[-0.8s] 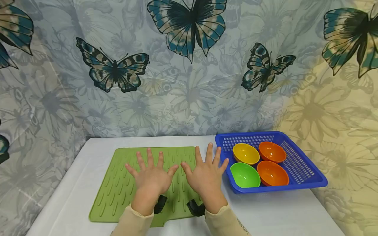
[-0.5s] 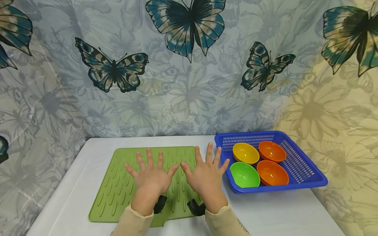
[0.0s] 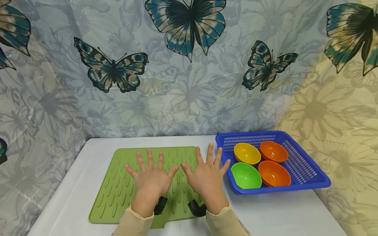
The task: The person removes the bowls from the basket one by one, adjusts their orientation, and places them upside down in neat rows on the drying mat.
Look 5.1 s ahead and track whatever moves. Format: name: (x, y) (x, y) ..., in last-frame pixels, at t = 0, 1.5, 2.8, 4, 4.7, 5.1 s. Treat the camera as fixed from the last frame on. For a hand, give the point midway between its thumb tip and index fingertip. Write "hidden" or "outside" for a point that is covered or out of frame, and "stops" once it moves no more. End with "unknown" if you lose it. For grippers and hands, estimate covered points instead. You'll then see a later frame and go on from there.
orange plastic bowl: (275, 174) (275, 174) (275, 174) (274, 174) (286, 165) (279, 157)
left hand: (174, 159) (158, 156) (109, 184) stops
right hand: (195, 155) (214, 151) (292, 165) (286, 172) (297, 165) (291, 156)

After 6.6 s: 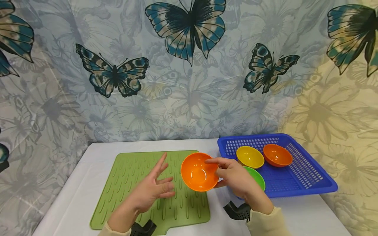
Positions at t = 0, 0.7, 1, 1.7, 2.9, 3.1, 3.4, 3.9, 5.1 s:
orange plastic bowl: (200, 172) (191, 179) (182, 172) (188, 176) (194, 192) (195, 191) (195, 188) (188, 186) (139, 161)
left hand: (174, 167) (184, 172) (177, 168) (188, 187) (192, 209) (196, 210) (197, 198) (193, 184) (142, 158)
right hand: (215, 168) (205, 175) (215, 160) (216, 157) (202, 177) (203, 176) (203, 173) (194, 174) (148, 157)

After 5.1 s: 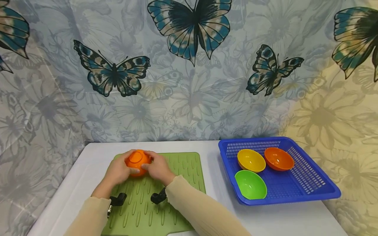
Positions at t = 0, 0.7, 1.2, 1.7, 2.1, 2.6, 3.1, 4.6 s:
orange plastic bowl: (138, 163) (126, 162) stops
left hand: (141, 160) (128, 159) stops
right hand: (147, 159) (135, 158) (135, 159) (158, 140) (219, 130) (264, 170) (261, 181) (267, 180)

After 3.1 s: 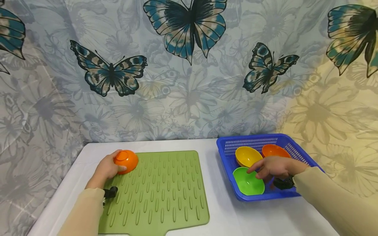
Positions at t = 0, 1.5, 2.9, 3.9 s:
green plastic bowl: (249, 181) (253, 177) (219, 166) (192, 175)
left hand: (127, 159) (127, 159) (128, 160) (177, 169)
right hand: (259, 177) (265, 176) (232, 165) (206, 173)

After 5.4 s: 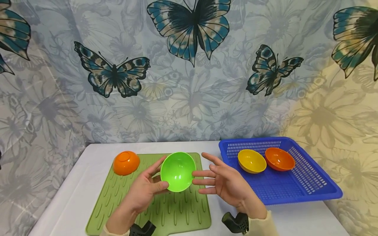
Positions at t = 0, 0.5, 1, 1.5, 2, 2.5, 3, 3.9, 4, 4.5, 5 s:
green plastic bowl: (178, 172) (182, 174) (186, 180) (188, 186) (190, 186) (187, 182) (186, 168) (188, 163) stops
left hand: (173, 170) (179, 179) (185, 192) (183, 199) (187, 201) (189, 182) (187, 167) (190, 159) stops
right hand: (210, 161) (210, 160) (204, 166) (200, 172) (201, 174) (196, 173) (193, 166) (196, 159) stops

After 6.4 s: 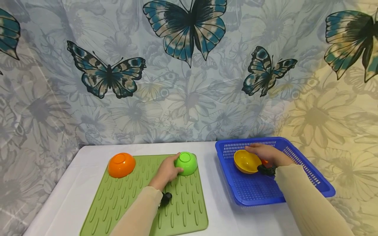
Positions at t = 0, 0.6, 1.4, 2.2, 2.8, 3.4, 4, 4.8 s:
yellow plastic bowl: (247, 162) (244, 166) (247, 164) (242, 157) (219, 169) (198, 179) (192, 187) (183, 195)
left hand: (187, 161) (187, 161) (187, 161) (186, 160) (195, 162) (189, 172) (186, 180) (185, 203)
right hand: (254, 148) (249, 160) (259, 164) (257, 156) (233, 166) (212, 177) (206, 183) (212, 177)

